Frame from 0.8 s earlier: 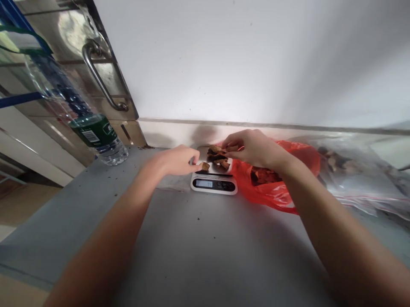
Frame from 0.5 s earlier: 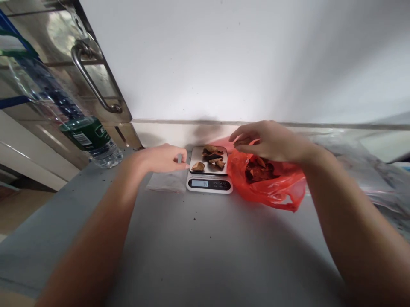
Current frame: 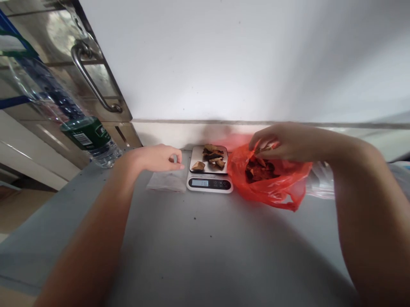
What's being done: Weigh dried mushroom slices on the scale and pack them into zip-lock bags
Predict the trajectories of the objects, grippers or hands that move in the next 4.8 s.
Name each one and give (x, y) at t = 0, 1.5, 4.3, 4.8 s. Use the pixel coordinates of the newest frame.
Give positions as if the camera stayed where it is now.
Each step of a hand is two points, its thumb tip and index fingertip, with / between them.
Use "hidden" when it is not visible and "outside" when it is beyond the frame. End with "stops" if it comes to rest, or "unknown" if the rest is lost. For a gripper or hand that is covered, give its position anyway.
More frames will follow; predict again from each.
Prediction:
clear zip-lock bag: (167, 181) (167, 181) (155, 172) (159, 174)
left hand: (178, 169)/(174, 171) (189, 168)/(189, 169) (186, 174)/(180, 149) (190, 177)/(183, 152)
right hand: (261, 156)/(253, 159) (228, 163)/(225, 159) (209, 175)/(202, 141) (212, 168)/(200, 147)

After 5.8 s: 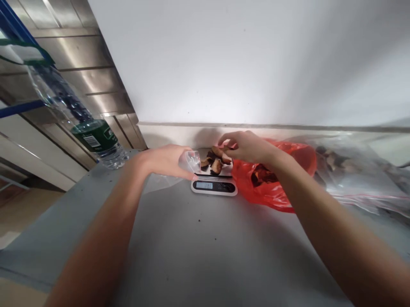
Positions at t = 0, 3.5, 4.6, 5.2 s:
clear zip-lock bag: (169, 175) (188, 164) (251, 160) (250, 157)
portion of dried mushroom slices: (216, 159) (180, 176) (253, 177) (250, 174)
left hand: (202, 180)/(194, 156) (208, 164)/(202, 144) (236, 136)/(226, 142) (230, 136)/(222, 138)
right hand: (224, 155)/(216, 150) (214, 144)/(211, 140) (269, 136)/(284, 127) (275, 141)/(303, 146)

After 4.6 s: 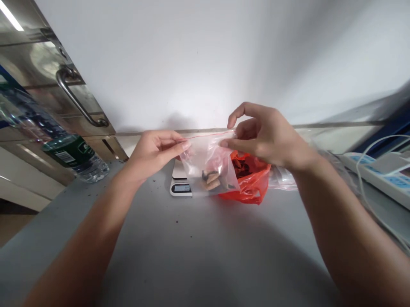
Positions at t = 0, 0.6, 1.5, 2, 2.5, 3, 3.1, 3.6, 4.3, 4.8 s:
clear zip-lock bag: (209, 164) (207, 161) (199, 163) (199, 166) (203, 166) (204, 165) (207, 163) (208, 173) (232, 142) (344, 120)
portion of dried mushroom slices: (211, 178) (209, 176) (193, 176) (191, 179) (197, 179) (196, 178) (198, 176) (195, 188) (218, 164) (329, 118)
left hand: (194, 144)/(191, 149) (189, 144)/(186, 146) (186, 142)/(183, 146) (193, 144)/(190, 147) (200, 147)/(197, 150) (204, 154)/(204, 151) (204, 157)/(203, 159) (207, 160)/(203, 173) (215, 161)/(210, 152) (266, 152)/(264, 151)
right hand: (217, 143)/(229, 134) (224, 146)/(245, 149) (219, 155)/(236, 154) (210, 159)/(226, 159) (210, 156)/(229, 162) (207, 152)/(226, 154) (207, 149)/(225, 152) (201, 151)/(221, 155) (243, 144)/(258, 151) (348, 130)/(325, 120)

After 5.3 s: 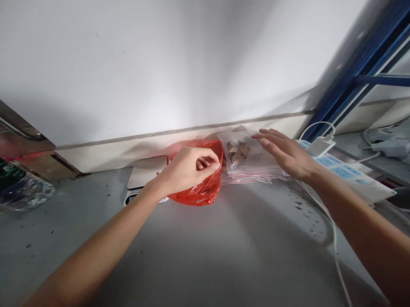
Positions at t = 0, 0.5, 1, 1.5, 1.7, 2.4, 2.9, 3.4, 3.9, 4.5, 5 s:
left hand: (215, 167)/(217, 172) (144, 178)/(142, 185) (128, 191)/(132, 194) (132, 193)/(140, 192) (130, 193)/(138, 196) (128, 193)/(136, 196) (130, 193)/(138, 193) (128, 192)/(135, 189) (128, 194)/(134, 190) (131, 195)/(139, 191) (131, 194)/(138, 192)
right hand: (256, 139)/(248, 138) (205, 162)/(206, 162) (185, 165)/(182, 169) (188, 170)/(188, 178) (189, 171)/(188, 178) (187, 177)/(187, 181) (177, 162)/(180, 171) (155, 167)/(148, 167) (161, 173)/(153, 174) (161, 165)/(150, 161) (163, 172)/(159, 181)

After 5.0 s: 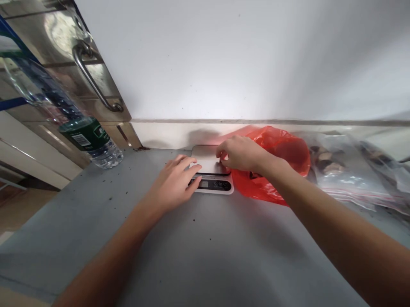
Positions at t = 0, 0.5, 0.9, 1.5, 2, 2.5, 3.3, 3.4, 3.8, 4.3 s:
clear zip-lock bag: (351, 160) (351, 160) (351, 160) (351, 160) (351, 160) outside (239, 154) (235, 155) (235, 163) (234, 158)
portion of dried mushroom slices: hidden hidden hidden hidden hidden (365, 114) (219, 155) (215, 157) hidden hidden
left hand: (199, 175)/(200, 174) (202, 176)/(204, 175) (205, 177)/(207, 175) (257, 202)/(270, 190) (256, 181)/(277, 183) (310, 187)/(311, 151) (223, 140)/(215, 129) (214, 143)/(209, 126) (254, 171)/(226, 176) (230, 160)/(227, 172)
right hand: (230, 159)/(221, 168) (270, 149)/(259, 155) (274, 159)/(269, 164) unknown

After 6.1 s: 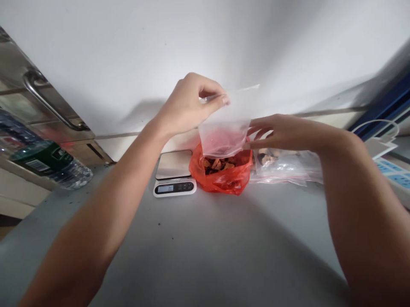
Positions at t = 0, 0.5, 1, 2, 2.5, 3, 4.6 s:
clear zip-lock bag: (227, 122) (202, 144) (173, 151) (139, 185) (131, 181) stops
left hand: (225, 98)/(225, 105) (180, 130)/(179, 142) (132, 148)/(141, 162) (128, 185)/(137, 180) (161, 169)/(171, 171) (228, 190)/(239, 173) (231, 163)/(228, 141)
right hand: (240, 150)/(236, 144) (212, 136)/(228, 134) (170, 148)/(188, 155) (134, 208)/(137, 206) (217, 129)/(208, 127) (267, 134)/(262, 131) unknown

